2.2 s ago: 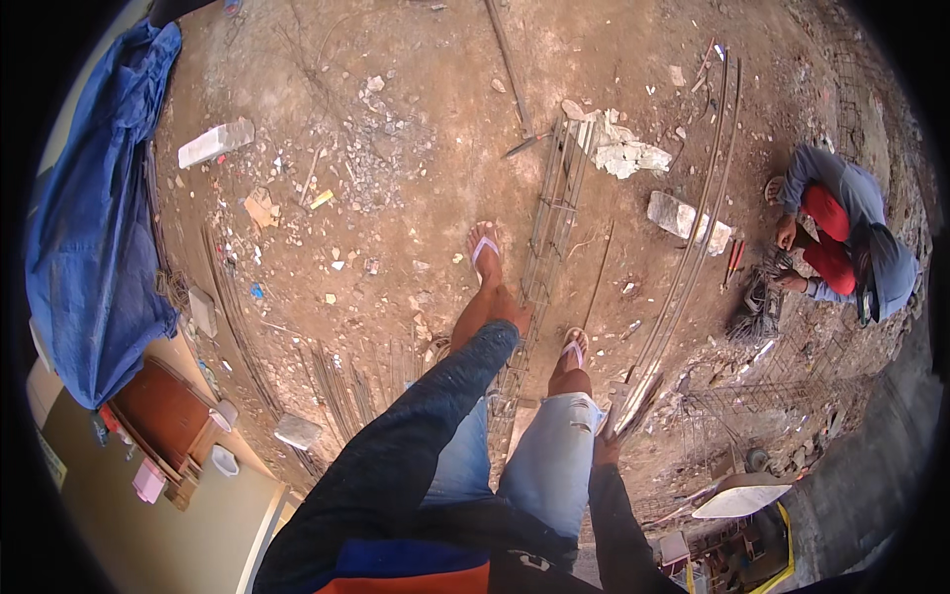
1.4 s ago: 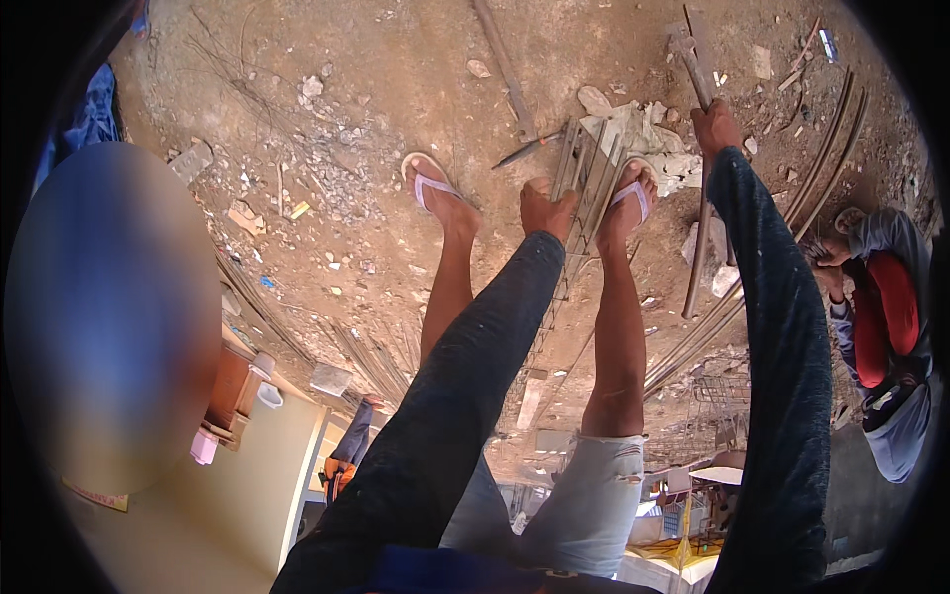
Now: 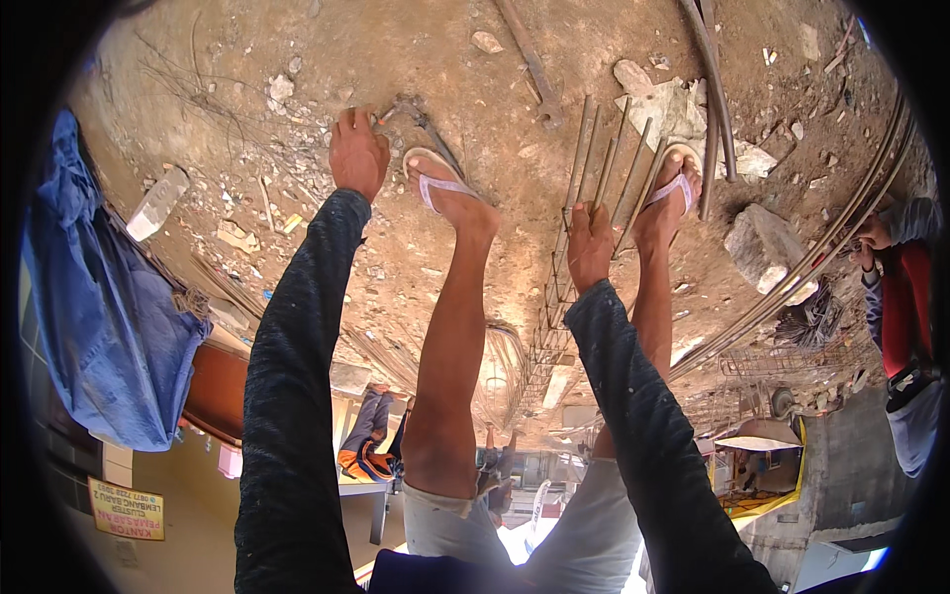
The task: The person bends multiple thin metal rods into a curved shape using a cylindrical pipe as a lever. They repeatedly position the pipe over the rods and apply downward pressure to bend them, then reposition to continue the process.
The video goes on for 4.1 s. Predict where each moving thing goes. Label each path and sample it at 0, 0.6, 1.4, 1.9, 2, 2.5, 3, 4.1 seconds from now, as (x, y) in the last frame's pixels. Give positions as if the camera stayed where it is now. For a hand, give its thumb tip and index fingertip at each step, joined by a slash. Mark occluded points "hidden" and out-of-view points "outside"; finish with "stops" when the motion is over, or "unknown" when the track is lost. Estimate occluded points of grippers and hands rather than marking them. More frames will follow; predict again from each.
rebar cage: (576, 267) (556, 256) (551, 296) (558, 289) (556, 294) (515, 279) (550, 233) (556, 238)
left hand: (376, 133)/(374, 105) (419, 102)/(416, 75) (575, 218)/(555, 194) (563, 220)/(557, 213) (565, 224)/(558, 216) (507, 198)/(503, 189) (556, 117)/(547, 106) (539, 144)/(515, 115)
right hand: (581, 205)/(580, 216) (530, 212)/(536, 215) (617, 198)/(623, 199) (599, 242)/(575, 255) (590, 244)/(575, 258) (538, 238)/(534, 257) (584, 148)/(578, 173) (695, 153)/(704, 156)

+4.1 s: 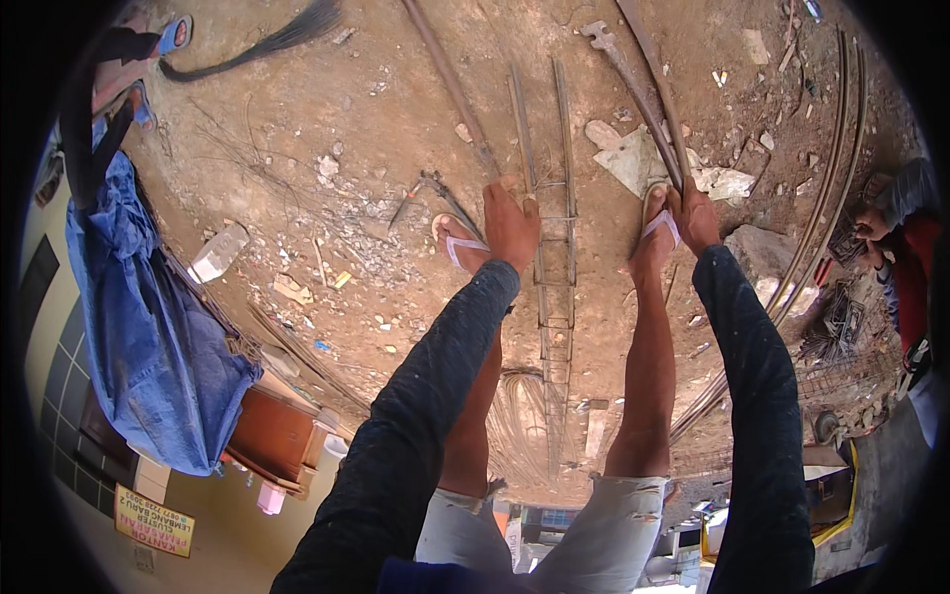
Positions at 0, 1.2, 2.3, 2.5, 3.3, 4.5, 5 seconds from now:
rebar cage: (555, 282) (555, 253) (555, 253) (555, 253) (538, 245) (540, 240) (546, 224)
short pipe-handled rebar bending key: (649, 111) (293, 128) (405, 64) (393, 44) (411, 106) stops
left hand: (529, 205)/(509, 184) (316, 106)/(342, 129) (414, 60)/(427, 68) (411, 40)/(421, 53) (437, 93)/(459, 98) stops
right hand: (671, 189)/(682, 190) (556, 124)/(567, 126) (662, 92)/(677, 90) (656, 95)/(670, 90) (559, 114)/(557, 123) (552, 122)/(554, 145) (553, 118)/(558, 142)

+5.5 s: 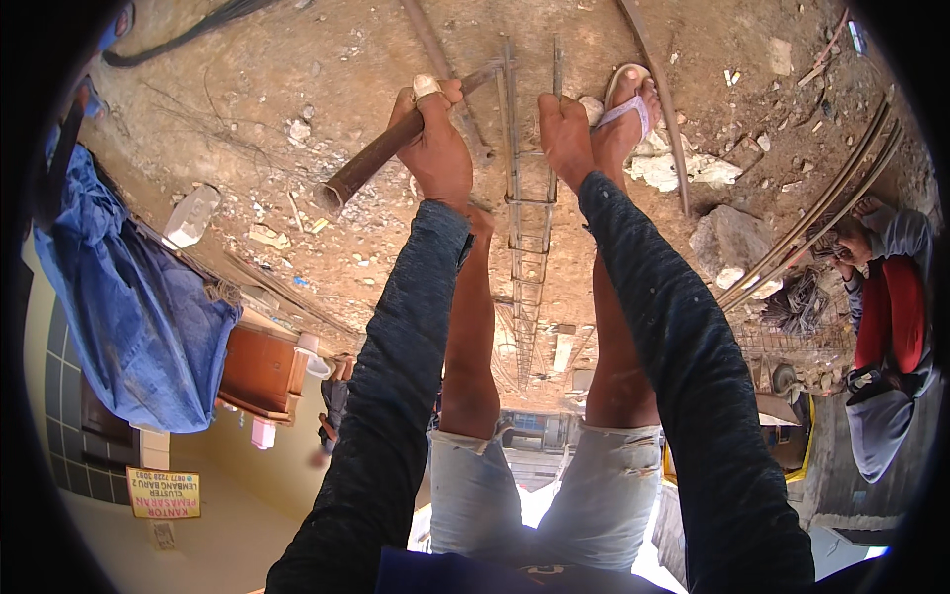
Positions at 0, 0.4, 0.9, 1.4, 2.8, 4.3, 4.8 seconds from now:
rebar cage: (530, 241) (538, 109) stops
short pipe-handled rebar bending key: (411, 128) (421, 129) (410, 128) (416, 144) (457, 163) (463, 140) (459, 139)
left hand: (425, 87)/(449, 94) (401, 88)/(418, 94) (379, 95)/(394, 108) (402, 87)/(423, 95) (449, 96)/(456, 108) (485, 95)/(469, 107) (470, 99)/(464, 106)
right hand: (542, 100)/(544, 118) (553, 146)/(579, 140) (473, 592)/(497, 574) (714, 151)/(720, 145) unknown

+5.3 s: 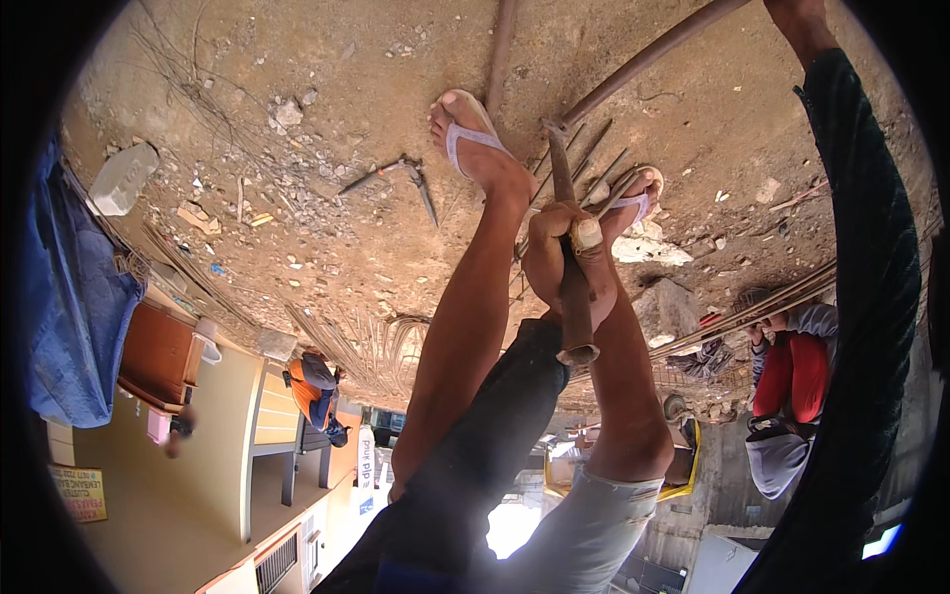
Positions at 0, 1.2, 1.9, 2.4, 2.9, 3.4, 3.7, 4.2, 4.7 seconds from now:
short pipe-handled rebar bending key: (570, 245) (563, 234) (556, 231) (555, 231) (556, 231) (562, 228) (549, 227) (583, 194) (587, 186)
long rusty bending bar: hidden outside (690, 6) (694, 13) (697, 15) (852, 177) (761, 345) (774, 311) (747, 260)
left hand: (599, 223)/(576, 217) (557, 229)/(589, 223) (545, 227)/(570, 219) (546, 218)/(562, 219) (549, 220)/(558, 224) (556, 218)/(563, 222) (543, 219)/(555, 222) (602, 195)/(594, 202) (608, 189)/(602, 198)

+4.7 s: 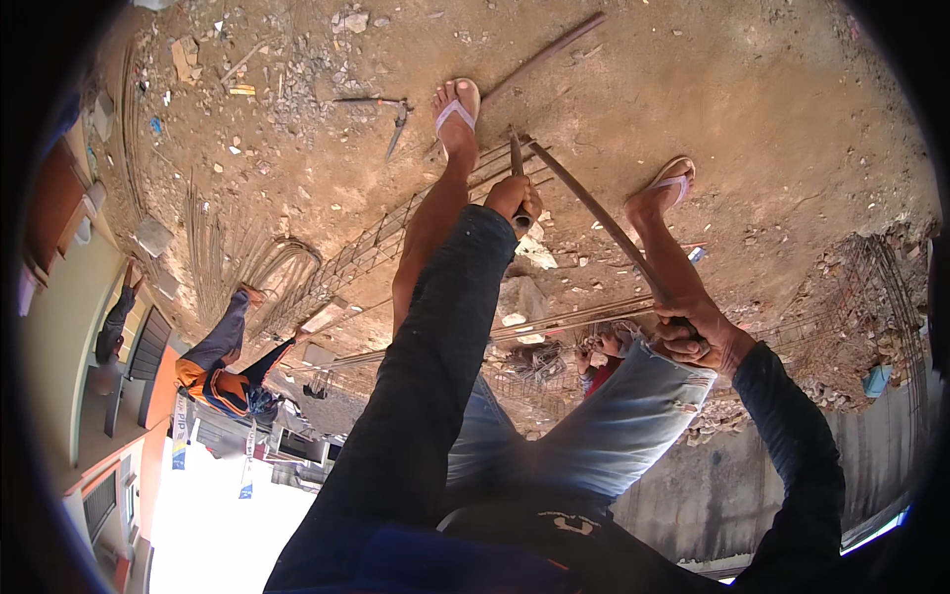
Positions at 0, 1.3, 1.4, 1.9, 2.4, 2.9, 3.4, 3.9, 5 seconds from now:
rebar cage: (378, 245) (378, 245) (378, 245) (378, 245) (378, 245) (378, 245) (378, 245) (378, 245) (459, 221)
short pipe-handled rebar bending key: (518, 175) (495, 177) (491, 178) (510, 180) (485, 174) (483, 175) (477, 177) (473, 190) (468, 157)
long rusty bending bar: (609, 223) (469, 264) (460, 262) (463, 281) (473, 282) (595, 394) (633, 333) (612, 212) (601, 182)
left hand: (530, 183)/(524, 186) (500, 180)/(494, 184) (496, 179)/(490, 182) (520, 174)/(510, 180) (495, 168)/(482, 169) (490, 168)/(486, 173) (471, 171)/(476, 184) (460, 191)/(463, 204) (458, 200)/(458, 206)
right hand: (658, 306)/(671, 321) (413, 340)/(411, 353) (403, 334)/(402, 348) (441, 337)/(438, 351) (412, 322)/(409, 331) (504, 410)/(501, 426) (541, 357)/(536, 369) (573, 239)/(578, 240) (473, 194)/(472, 195)

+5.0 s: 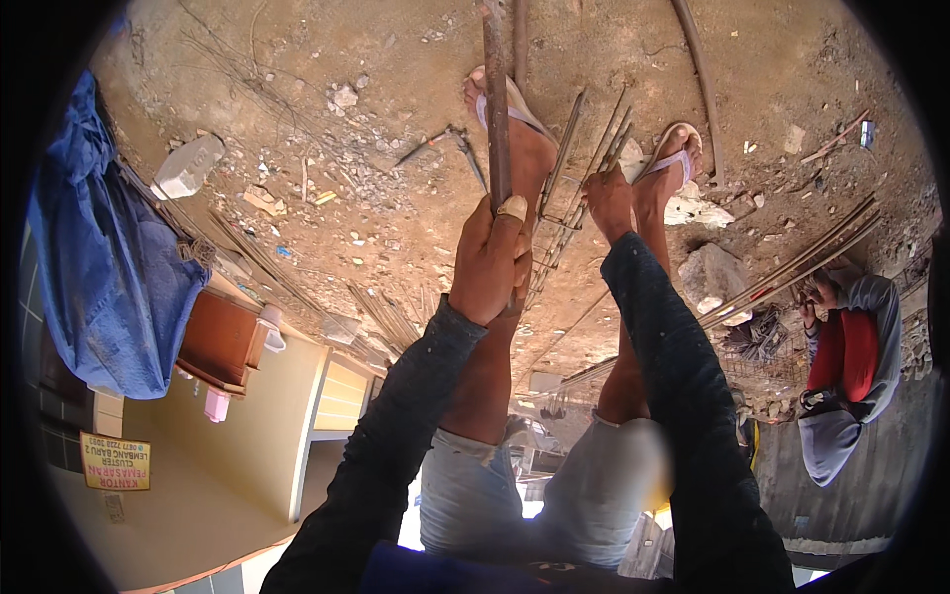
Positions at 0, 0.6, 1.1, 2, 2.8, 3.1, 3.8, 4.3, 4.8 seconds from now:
rebar cage: (557, 230) (563, 228) (568, 224) (563, 210) (584, 166) stops
short pipe-handled rebar bending key: (500, 156) (592, 236) (609, 226) (612, 201) (633, 184) (645, 173) (640, 160) (643, 167) (647, 166)
long rusty bending bar: (701, 71) (701, 71) (701, 71) (701, 71) (701, 71) (707, 70) hidden hidden outside
left hand: (520, 215)/(529, 219) (596, 269)/(597, 283) (623, 251)/(607, 234) (622, 211)/(627, 219) (637, 163)/(642, 177) (654, 156)/(661, 161) (645, 145)/(642, 162) (651, 148)/(647, 160) (657, 153)/(661, 158)
right hand: (590, 180)/(590, 181) (591, 172)/(598, 165) (591, 171)/(599, 161) (596, 168)/(595, 163) (700, 135)/(718, 130) (708, 132)/(720, 125) unknown

